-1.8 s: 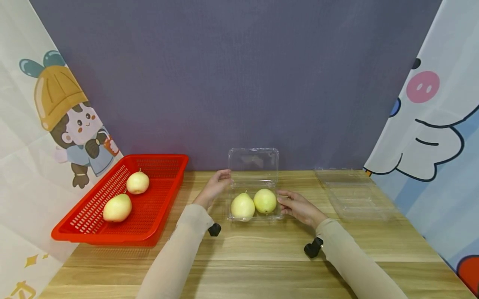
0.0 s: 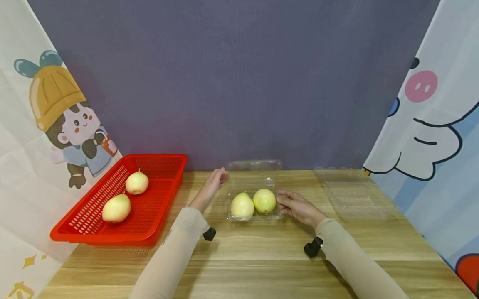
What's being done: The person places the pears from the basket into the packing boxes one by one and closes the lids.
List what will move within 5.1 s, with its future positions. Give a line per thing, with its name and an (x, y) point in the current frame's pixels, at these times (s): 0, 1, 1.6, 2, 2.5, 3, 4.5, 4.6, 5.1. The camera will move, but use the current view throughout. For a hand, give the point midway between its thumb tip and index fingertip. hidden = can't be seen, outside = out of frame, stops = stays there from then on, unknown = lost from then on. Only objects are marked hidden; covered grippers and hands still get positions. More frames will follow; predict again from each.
left hand: (227, 172) (230, 178) (230, 184) (228, 187) (227, 193) (228, 199) (230, 204) stops
right hand: (280, 196) (280, 197) (280, 198) (281, 197) (283, 196) (281, 196) (284, 198) (284, 199) (285, 206)

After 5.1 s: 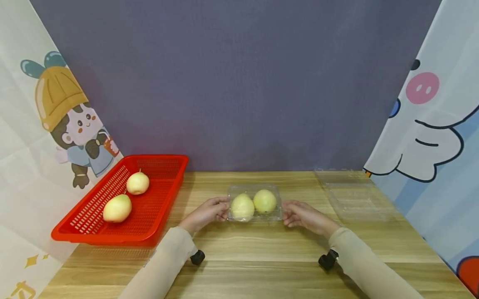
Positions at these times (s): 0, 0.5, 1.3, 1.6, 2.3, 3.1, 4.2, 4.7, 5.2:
left hand: (230, 205) (230, 205) (230, 207) (230, 211) (233, 218) stops
right hand: (286, 206) (283, 217) (282, 220) stops

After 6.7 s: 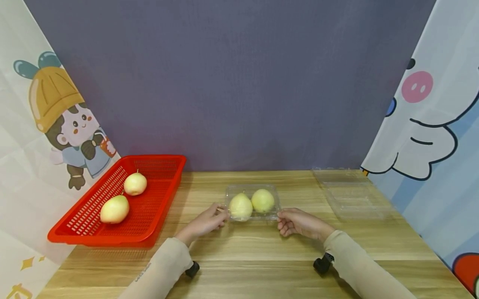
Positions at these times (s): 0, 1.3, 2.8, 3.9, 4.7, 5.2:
clear plastic box with two pears: (252, 203) (253, 203) (252, 203) (251, 203) (241, 198) (234, 196)
left hand: (230, 213) (239, 205) (239, 205) (237, 205) (226, 200) (219, 198)
right hand: (280, 221) (280, 221) (272, 207) (270, 207) (259, 202) (251, 201)

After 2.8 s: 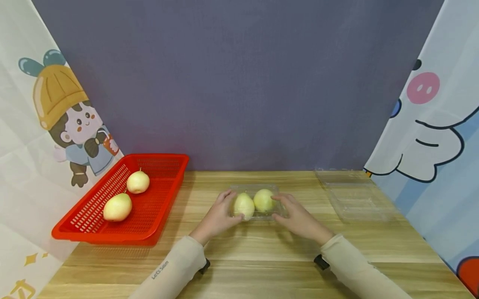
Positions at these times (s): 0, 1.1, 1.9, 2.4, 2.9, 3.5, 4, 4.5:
clear plastic box with two pears: (254, 203) (253, 203) (243, 198) (237, 196) (234, 195) (231, 192) (224, 187) (221, 185)
left hand: (242, 205) (240, 204) (229, 200) (221, 198) (218, 198) (214, 195) (206, 190) (202, 186)
right hand: (275, 207) (273, 207) (261, 202) (253, 200) (251, 200) (247, 198) (238, 192) (234, 189)

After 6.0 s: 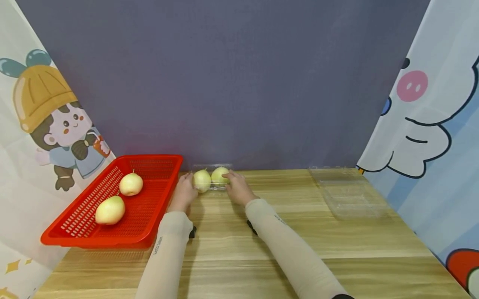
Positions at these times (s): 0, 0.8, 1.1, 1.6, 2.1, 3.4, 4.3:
left hand: (193, 181) (197, 178) (200, 180) (206, 188) (215, 192) (253, 200) (264, 203)
right hand: (226, 182) (225, 184) (222, 186) (226, 189) (240, 194) (290, 196) (338, 187)

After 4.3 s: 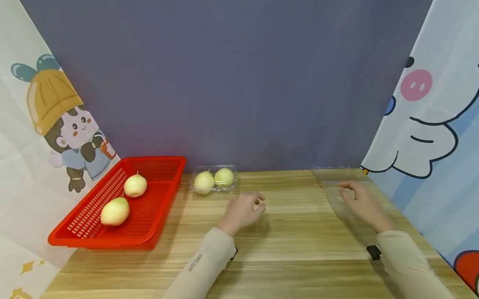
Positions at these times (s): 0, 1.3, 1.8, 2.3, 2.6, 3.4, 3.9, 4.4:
empty clear plastic clamshell box: (350, 194) hidden hidden (348, 196) (345, 196) (334, 195) (329, 195) (323, 195)
left hand: (267, 204) (284, 204) (292, 204) (302, 205) (308, 207) (321, 206) (319, 205) (312, 205)

